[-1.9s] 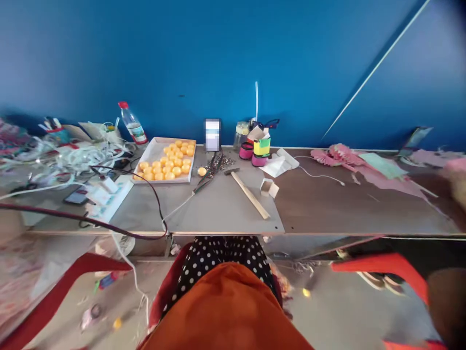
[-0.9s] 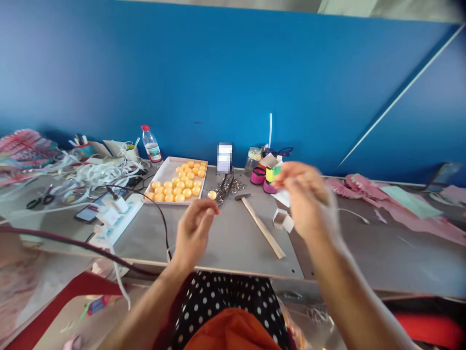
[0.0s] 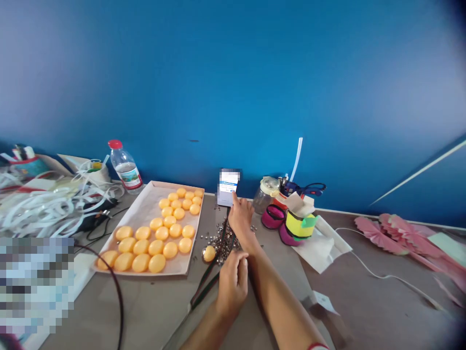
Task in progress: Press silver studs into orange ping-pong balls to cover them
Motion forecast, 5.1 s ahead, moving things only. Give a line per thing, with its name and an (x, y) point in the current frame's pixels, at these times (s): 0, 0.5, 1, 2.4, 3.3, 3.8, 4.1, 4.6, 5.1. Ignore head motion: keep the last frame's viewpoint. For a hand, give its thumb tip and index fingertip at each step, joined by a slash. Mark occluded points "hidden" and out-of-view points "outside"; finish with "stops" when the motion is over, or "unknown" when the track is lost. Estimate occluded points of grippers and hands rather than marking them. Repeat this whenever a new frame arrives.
orange ping-pong ball with silver studs: (209, 254) (209, 254) (209, 254) (204, 238) (228, 256) (225, 253) (230, 248) stops
left hand: (243, 260)/(250, 258) (242, 260)/(249, 258) (232, 256)/(236, 249) (196, 234)/(207, 224) (229, 257)/(230, 241) (224, 250)/(228, 235) (228, 251)/(229, 234) (228, 248)/(230, 236) (230, 250)/(235, 239)
right hand: (235, 207)/(233, 192) (235, 206)/(233, 193) (242, 226)/(239, 216) (236, 257)/(230, 255) (242, 250)/(239, 248) (254, 243)/(251, 241) (246, 252)/(246, 247) stops

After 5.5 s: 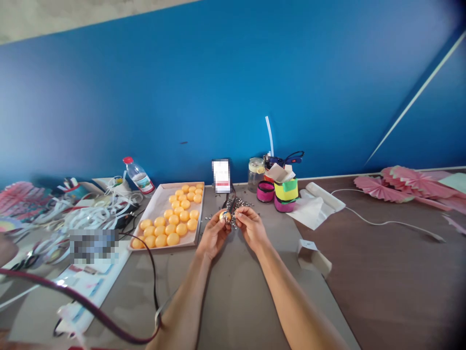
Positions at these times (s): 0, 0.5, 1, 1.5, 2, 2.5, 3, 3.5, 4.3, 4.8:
orange ping-pong ball with silver studs: (226, 217) (226, 217) (221, 216) (219, 215) (215, 214) (221, 216) (224, 217) (226, 218) stops
left hand: (226, 220)/(226, 211) (227, 220)/(227, 210) (219, 214)/(221, 209) (215, 213)/(219, 207) (209, 211)/(215, 210) (215, 213)/(221, 209) (220, 215)/(223, 209) (224, 217)/(225, 211) (229, 219)/(226, 215) (229, 220)/(227, 215)
right hand: (237, 215)/(240, 213) (232, 218)/(233, 218) (236, 219)/(234, 218) (237, 223)/(230, 223) (252, 221)/(249, 220) (239, 226)/(235, 227) (239, 216)/(238, 214) (235, 220)/(233, 220) stops

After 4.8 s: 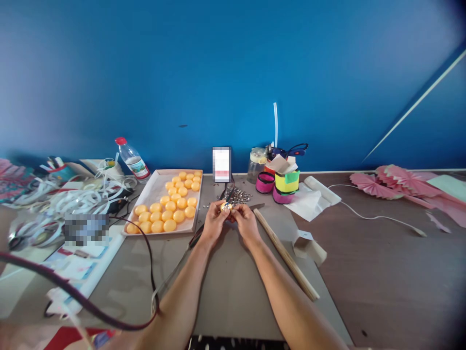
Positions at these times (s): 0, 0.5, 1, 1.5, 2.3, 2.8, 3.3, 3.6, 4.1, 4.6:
left hand: (228, 209)/(225, 204) (223, 205)/(224, 201) (216, 202)/(222, 200) (216, 201)/(222, 201) (225, 205)/(227, 200) (227, 207)/(229, 201) (227, 207)/(229, 201) (227, 207)/(229, 202) (229, 209)/(230, 204) (221, 204)/(225, 200)
right hand: (231, 210)/(234, 212) (236, 206)/(237, 209) (239, 214)/(234, 204) (233, 219)/(230, 221) (236, 208)/(236, 206) (233, 209)/(235, 210) (233, 210)/(235, 213) (232, 211)/(235, 214) (232, 211)/(235, 211) (235, 216)/(229, 210)

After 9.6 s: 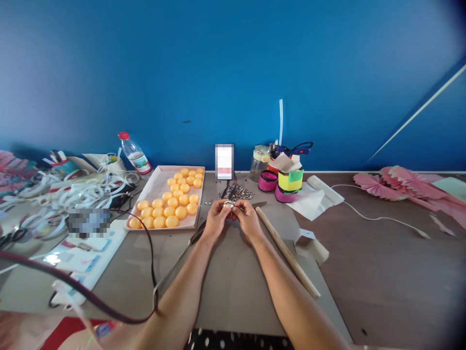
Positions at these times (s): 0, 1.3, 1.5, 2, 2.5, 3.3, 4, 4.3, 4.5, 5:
orange ping-pong ball with silver studs: (229, 206) (228, 205) (228, 205) (228, 207) (229, 205) (218, 199) (225, 206) (221, 205) (221, 206) (208, 203)
wooden-handled hammer: (282, 245) (282, 245) (282, 245) (282, 245) (282, 245) (285, 248) (272, 235) (271, 233) (268, 235) (261, 235)
left hand: (231, 205)/(229, 203) (225, 201)/(227, 198) (225, 202)/(227, 198) (228, 203)/(230, 199) (230, 204)/(230, 200) (215, 199)/(214, 193) (220, 199)/(226, 203) (214, 197)/(224, 203) (212, 196)/(223, 200) (203, 198)/(213, 205)
right hand: (232, 207)/(235, 207) (236, 203)/(235, 203) (235, 205)/(234, 205) (232, 207)/(233, 209) (232, 207)/(237, 209) (258, 212)/(258, 204) (238, 207)/(235, 197) (239, 206)/(236, 197) (235, 208)/(231, 200) (235, 230)/(230, 219)

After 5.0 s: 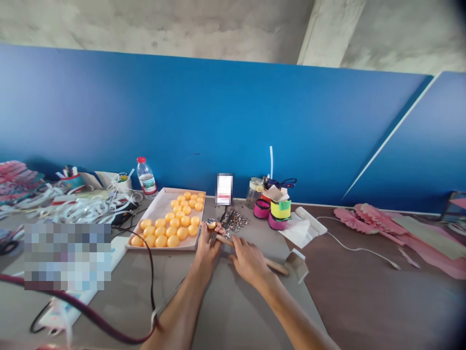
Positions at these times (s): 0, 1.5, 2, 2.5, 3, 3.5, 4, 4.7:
orange ping-pong ball with silver studs: (211, 225) (218, 229) (217, 229) (218, 231) (219, 230) stops
wooden-handled hammer: (258, 258) (251, 265) (253, 264) (252, 266) (252, 267) (252, 266) (254, 264) (251, 267)
right hand: (234, 253)/(230, 241) (240, 248)/(238, 248) (240, 249)/(237, 249) (239, 251)/(237, 251) (239, 252)/(237, 253) (239, 251)/(237, 251) (239, 251)/(238, 250) (237, 254)/(235, 253)

